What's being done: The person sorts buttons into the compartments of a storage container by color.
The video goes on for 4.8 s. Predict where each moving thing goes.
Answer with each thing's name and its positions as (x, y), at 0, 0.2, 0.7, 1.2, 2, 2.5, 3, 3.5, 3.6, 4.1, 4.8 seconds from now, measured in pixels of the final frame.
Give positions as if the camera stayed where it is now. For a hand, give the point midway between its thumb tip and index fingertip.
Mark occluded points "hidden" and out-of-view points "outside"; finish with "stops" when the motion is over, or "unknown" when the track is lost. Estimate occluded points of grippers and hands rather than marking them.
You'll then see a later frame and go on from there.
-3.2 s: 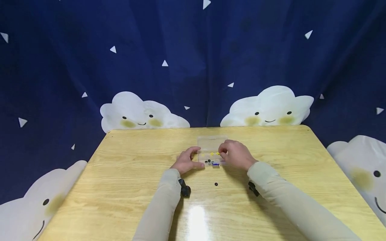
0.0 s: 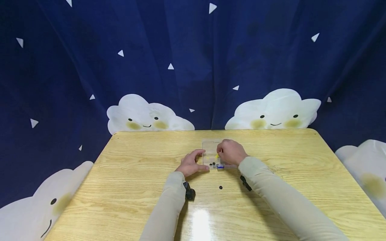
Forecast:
right hand: (221, 153) (220, 153) (224, 154) (223, 162) (222, 186) (223, 187) (223, 187) (224, 187) (224, 187) (224, 187) (224, 183)

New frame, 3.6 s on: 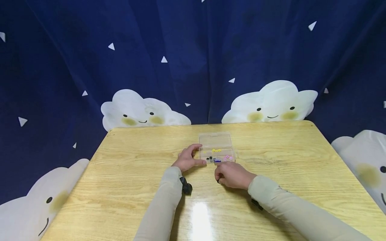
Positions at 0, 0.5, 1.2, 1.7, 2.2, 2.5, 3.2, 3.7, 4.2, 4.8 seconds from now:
small black button: (218, 181) (218, 182) (218, 178) (219, 169) (221, 156) (221, 152) (217, 151) (216, 146) (216, 147) (211, 151)
right hand: (221, 181) (221, 182) (221, 178) (222, 168) (224, 156) (224, 152) (220, 150) (218, 146) (218, 147) (214, 150)

